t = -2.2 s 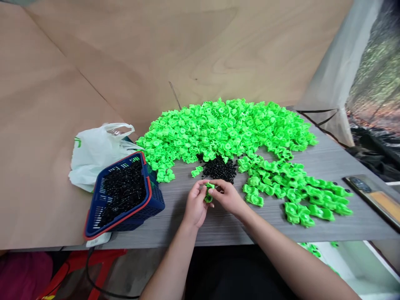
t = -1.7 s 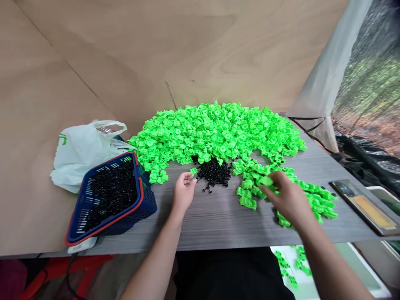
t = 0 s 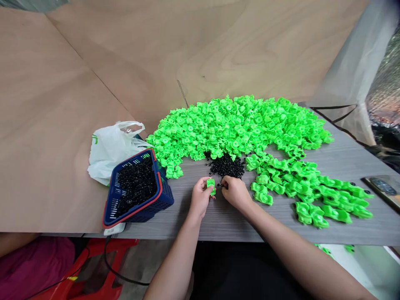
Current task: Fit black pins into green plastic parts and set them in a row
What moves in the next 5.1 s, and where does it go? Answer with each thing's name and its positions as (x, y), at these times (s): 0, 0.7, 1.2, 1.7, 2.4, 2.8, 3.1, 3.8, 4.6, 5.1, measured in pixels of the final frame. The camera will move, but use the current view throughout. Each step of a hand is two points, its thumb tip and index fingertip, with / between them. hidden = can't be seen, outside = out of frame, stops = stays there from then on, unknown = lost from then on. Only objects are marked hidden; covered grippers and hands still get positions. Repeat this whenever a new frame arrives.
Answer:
green plastic part: (211, 186) (215, 186) (215, 188) (216, 187) (215, 184) (210, 187) (214, 190) (218, 188) stops
left hand: (215, 185)/(212, 178) (218, 188)/(216, 176) (215, 184)/(216, 177) (216, 182)/(217, 178) (211, 179)/(213, 177) (216, 188)/(212, 179) (216, 188)/(208, 189) (223, 190)/(221, 180) (222, 188)/(222, 179) (219, 184)/(220, 180)
right hand: (226, 188)/(222, 186) (221, 185)/(215, 185) (221, 185)/(214, 185) (223, 186)/(219, 185) (227, 182)/(227, 183) (228, 188)/(229, 187) (231, 187)/(229, 187) (223, 189)/(220, 190) stops

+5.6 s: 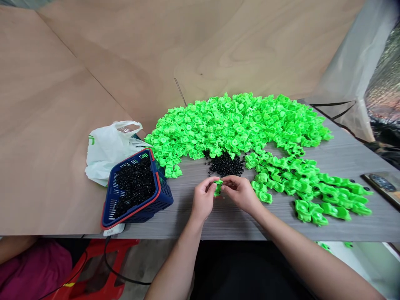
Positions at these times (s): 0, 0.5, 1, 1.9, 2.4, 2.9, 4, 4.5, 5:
green plastic part: (218, 187) (218, 189) (292, 176) hidden hidden hidden hidden hidden hidden
green plastic part: hidden hidden hidden (198, 159) (197, 171) (210, 179) (220, 184) stops
left hand: (218, 183)/(219, 179) (218, 182)/(218, 177) (206, 173)/(204, 171) (200, 164)/(198, 159) (200, 173)/(195, 173) (212, 178)/(211, 170) (223, 182)/(222, 175) stops
right hand: (223, 187)/(220, 184) (221, 188)/(218, 181) (287, 180)/(289, 171) (258, 189)/(254, 184) (228, 184)/(226, 183) (223, 181)/(224, 181) stops

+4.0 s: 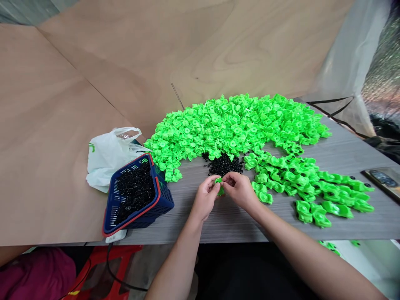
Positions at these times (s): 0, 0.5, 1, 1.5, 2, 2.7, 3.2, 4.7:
green plastic part: (219, 186) (220, 185) (221, 187) (217, 192) (201, 186) (200, 187) (202, 188) (214, 189)
left hand: (222, 184)/(221, 177) (220, 183)/(221, 178) (222, 184)/(223, 179) (222, 189)/(218, 184) (203, 185)/(197, 185) (203, 186)/(196, 183) (206, 186)/(203, 179) (214, 188)/(215, 181)
right hand: (223, 183)/(223, 185) (223, 185)/(224, 184) (224, 185)/(222, 183) (226, 186)/(224, 186) (220, 189)/(212, 176) (216, 186)/(214, 184) (219, 190)/(217, 191) (218, 188)/(217, 190)

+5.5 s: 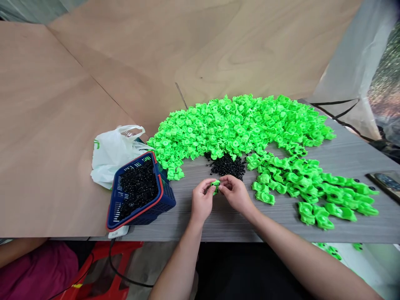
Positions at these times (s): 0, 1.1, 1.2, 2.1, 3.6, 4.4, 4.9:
green plastic part: (216, 187) (278, 197) (279, 201) hidden hidden hidden hidden
green plastic part: hidden (178, 173) (177, 172) (202, 180) (224, 188) stops
left hand: (215, 185)/(216, 180) (194, 179)/(192, 172) (190, 179)/(186, 170) (206, 179)/(201, 178) (232, 192)/(228, 181) (224, 184)/(225, 182) (226, 185)/(227, 181)
right hand: (219, 187)/(219, 183) (275, 203)/(271, 193) (279, 205)/(274, 196) (243, 182)/(244, 182) (230, 187)/(226, 188) (231, 189)/(228, 187) (231, 189)/(229, 188)

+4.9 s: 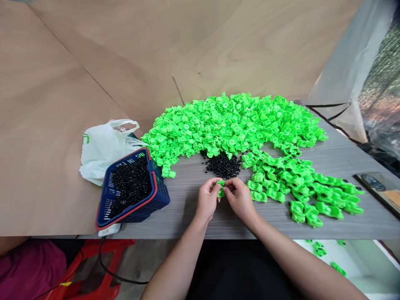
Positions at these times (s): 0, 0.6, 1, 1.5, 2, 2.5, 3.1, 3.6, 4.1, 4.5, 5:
green plastic part: (221, 188) (220, 188) (220, 192) (208, 186) (213, 189) (216, 186) (218, 186) (218, 184) (217, 183) (218, 186) (230, 188)
left hand: (221, 183)/(222, 179) (221, 184)/(221, 181) (220, 185)/(221, 183) (213, 186)/(209, 178) (215, 186)/(207, 187) (220, 186)/(219, 177) (218, 183)/(220, 176) (218, 183)/(220, 178) (217, 183)/(217, 179) (218, 184)/(217, 179) (224, 186)/(223, 186)
right hand: (226, 188)/(224, 187) (224, 186)/(224, 188) (222, 187)/(221, 183) (238, 181)/(237, 183) (232, 180)/(233, 181) (225, 181)/(225, 181) (224, 185)/(222, 188) (223, 185)/(220, 188) (221, 184)/(220, 181) (221, 184)/(220, 181) (232, 187)/(231, 181)

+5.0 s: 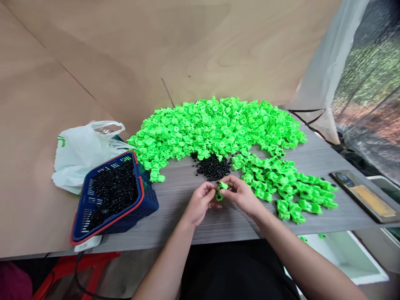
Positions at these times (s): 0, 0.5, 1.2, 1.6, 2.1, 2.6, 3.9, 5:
green plastic part: (221, 191) (271, 183) (269, 184) (269, 188) stops
green plastic part: hidden hidden (175, 167) (183, 169) (182, 173) (193, 179) (211, 188) (212, 190)
green plastic part: hidden hidden (182, 180) (190, 181) stops
left hand: (215, 189)/(214, 189) (174, 176)/(169, 168) (179, 177)/(182, 170) (188, 178)/(191, 171) (182, 179)/(184, 169) (193, 185)/(190, 168) (215, 193)/(214, 179) (210, 189)/(213, 184)
right hand: (222, 190)/(221, 184) (270, 189)/(269, 180) (271, 187)/(268, 177) (269, 189)/(267, 180) (227, 182)/(224, 185) (223, 183)/(223, 186) (215, 186)/(217, 186) (215, 190)/(216, 189)

